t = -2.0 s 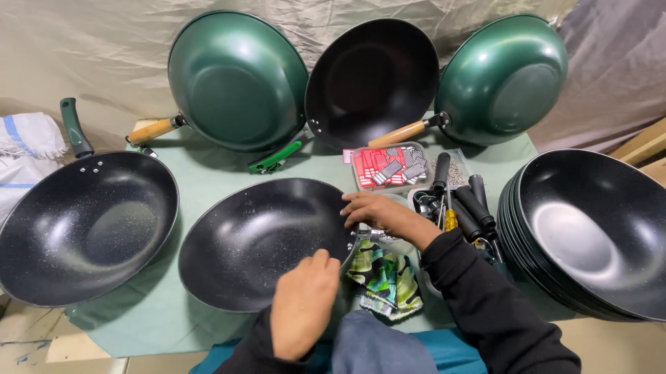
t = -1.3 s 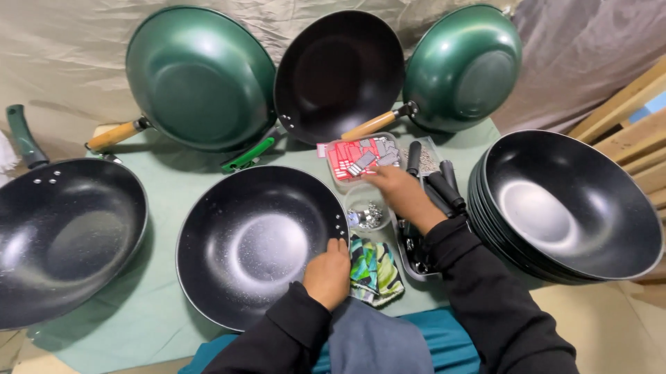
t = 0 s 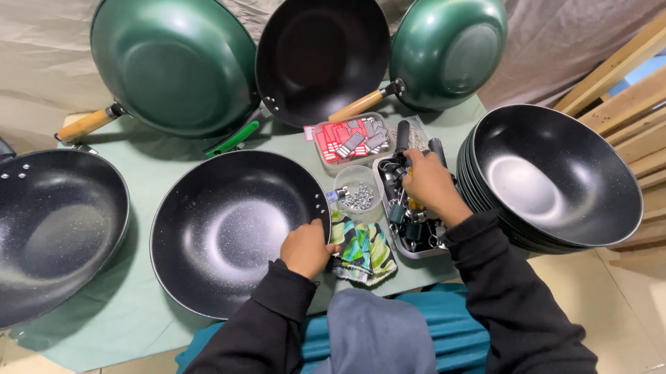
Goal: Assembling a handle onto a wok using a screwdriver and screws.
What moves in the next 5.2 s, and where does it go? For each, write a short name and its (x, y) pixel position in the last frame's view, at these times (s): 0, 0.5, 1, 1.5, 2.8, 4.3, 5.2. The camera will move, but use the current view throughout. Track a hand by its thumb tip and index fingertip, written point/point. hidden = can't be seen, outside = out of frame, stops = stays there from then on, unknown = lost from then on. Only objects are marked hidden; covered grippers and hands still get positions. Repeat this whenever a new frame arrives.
yellow-handled screwdriver: (412, 191) (313, 198) (257, 202) (274, 215) (276, 212) stops
left hand: (336, 248)/(318, 231) (320, 211)/(322, 198) (250, 212)/(252, 214) (266, 226)/(263, 221) (271, 225)/(269, 216) (271, 225)/(265, 217) (266, 230)/(263, 222)
right hand: (410, 178)/(407, 154) (311, 187)/(306, 185) (316, 197)/(321, 186) (324, 193)/(328, 200) (324, 195)/(331, 205) stops

